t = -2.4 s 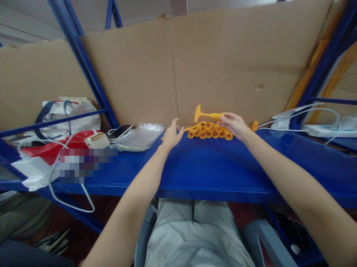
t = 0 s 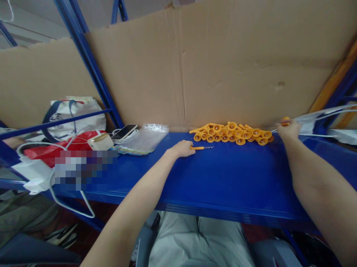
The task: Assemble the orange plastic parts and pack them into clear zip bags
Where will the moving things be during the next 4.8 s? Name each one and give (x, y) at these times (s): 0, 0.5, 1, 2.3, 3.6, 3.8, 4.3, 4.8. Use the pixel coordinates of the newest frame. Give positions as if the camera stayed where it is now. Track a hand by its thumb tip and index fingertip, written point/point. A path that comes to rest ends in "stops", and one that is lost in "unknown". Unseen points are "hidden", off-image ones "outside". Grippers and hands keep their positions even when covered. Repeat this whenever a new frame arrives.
orange T-handle with metal screw: (197, 148) (199, 147) (198, 143) (200, 142) stops
orange corkscrew sleeve: (286, 122) (272, 102) (226, 139) (216, 143) stops
left hand: (193, 151)/(192, 149) (194, 152)/(194, 147) (194, 151)/(194, 141) (197, 146)/(197, 141) stops
right hand: (278, 124)/(279, 122) (262, 108)/(270, 102) (228, 143)/(227, 136) (217, 141)/(219, 139) (218, 140)/(221, 144) (217, 136)/(221, 146) (217, 143)/(219, 143) (218, 134)/(219, 147)

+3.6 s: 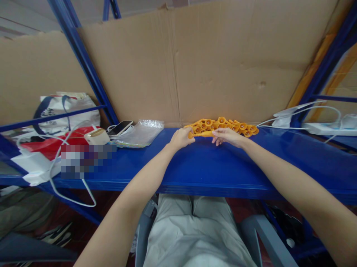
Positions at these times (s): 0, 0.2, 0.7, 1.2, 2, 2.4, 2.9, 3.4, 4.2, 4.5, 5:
orange T-handle with metal screw: (194, 134) (194, 135) (194, 135) (194, 134) (210, 111) (237, 110) (236, 121) (234, 120) (234, 120) (234, 120) hidden
orange corkscrew sleeve: (208, 133) (208, 134) (207, 134) (208, 134) (224, 113) (245, 116) hidden hidden hidden hidden hidden
left hand: (191, 139)/(192, 133) (191, 139)/(192, 133) (191, 139)/(192, 134) (192, 139)/(193, 133) (191, 131)/(189, 118) (182, 134)/(182, 126) (183, 137)/(184, 133) (170, 134)/(164, 128) (164, 136)/(158, 134) (163, 137)/(158, 135) (157, 138)/(157, 136)
right hand: (209, 133)/(212, 136) (209, 129)/(212, 138) (208, 135)/(210, 135) (209, 128)/(210, 139) (223, 116)/(226, 112) (242, 120)/(243, 113) (237, 131)/(238, 117) (236, 131)/(239, 116) (234, 132)/(237, 117) (236, 128)/(237, 112) (190, 128)/(186, 122)

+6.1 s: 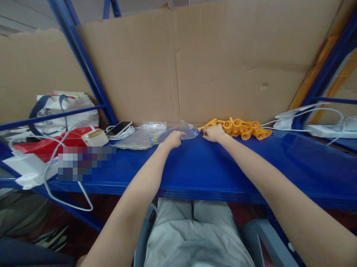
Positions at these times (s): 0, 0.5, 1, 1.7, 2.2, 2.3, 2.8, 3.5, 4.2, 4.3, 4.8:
clear plastic zip bag: (178, 133) (187, 136) (181, 136) (180, 136) (177, 136) (177, 135) (180, 135) (185, 138) (193, 137) stops
orange plastic corkscrew: (209, 124) (209, 124) (209, 126) (204, 131) (207, 134) (207, 133) (205, 133) (191, 136) (188, 137) (188, 137) (182, 143)
left hand: (177, 140)/(186, 136) (180, 141)/(189, 139) (174, 139)/(170, 136) (171, 139)/(170, 137) (196, 140)/(191, 143) (197, 140)/(190, 144) (195, 138)/(192, 140) (170, 128)/(166, 127) (170, 137)/(173, 131) (170, 138)/(173, 132) (170, 134)/(171, 129)
right hand: (203, 135)/(203, 132) (208, 136)/(207, 130) (207, 134)/(207, 131) (206, 127)/(210, 126) (209, 133)/(210, 130) (209, 133)/(210, 130) (205, 133)/(208, 132) (194, 138)/(196, 134) (193, 138)/(195, 136) (192, 137)/(194, 136) (191, 145)/(188, 141)

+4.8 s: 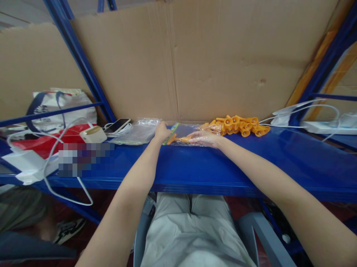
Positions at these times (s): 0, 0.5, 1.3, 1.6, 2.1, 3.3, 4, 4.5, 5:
orange plastic corkscrew: hidden (208, 125) (208, 125) (211, 121) (219, 117) (187, 135) (186, 133) (182, 135) (182, 135)
orange plastic corkscrew: hidden hidden hidden hidden hidden hidden (219, 143) (214, 142) (210, 144)
left hand: (168, 131)/(169, 126) (173, 139)/(177, 132) (174, 133)/(175, 136) (174, 135)/(176, 137) (176, 137)/(176, 137) (176, 128)/(177, 131) unknown
right hand: (189, 142)/(186, 138) (195, 135)/(193, 134) (205, 130)/(207, 127) (213, 115)/(217, 113) (222, 106)/(221, 107) (190, 137)/(192, 137) (199, 134)/(193, 133) (208, 137)/(207, 131) (213, 140)/(207, 140)

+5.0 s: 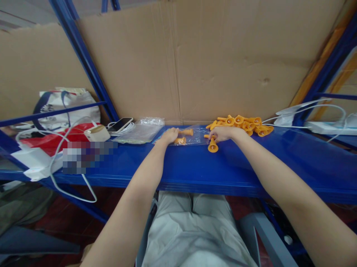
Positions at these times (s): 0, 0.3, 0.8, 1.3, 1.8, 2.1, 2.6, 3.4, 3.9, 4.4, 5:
orange plastic corkscrew: (213, 143) (212, 136) (206, 134) (204, 134) (201, 134) (199, 133) (197, 132) (191, 133) stops
right hand: (215, 140)/(209, 140) (219, 137)/(218, 138) (212, 137)/(210, 136) (207, 136)/(207, 132) (204, 135)/(204, 134) (203, 134)/(203, 134) (202, 129)/(200, 128) (198, 132)/(199, 133) (196, 134)/(198, 134) (197, 136)/(196, 130) (196, 136)/(191, 134)

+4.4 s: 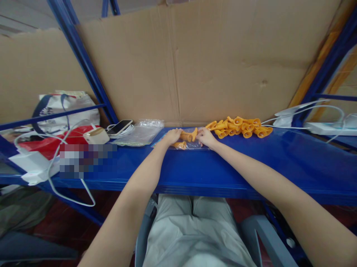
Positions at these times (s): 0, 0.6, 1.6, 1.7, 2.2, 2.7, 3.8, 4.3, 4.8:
orange plastic corkscrew: (210, 126) (210, 126) (206, 130) (205, 130) (204, 132) (213, 132) (206, 136) (199, 135) (196, 136)
right hand: (197, 138)/(195, 132) (195, 137)/(191, 135) (205, 131)/(198, 130) (212, 131)/(206, 128) (209, 131)/(204, 128) (212, 132)/(207, 130) (211, 137)/(200, 131) (200, 135)/(196, 134) (198, 138)/(193, 136)

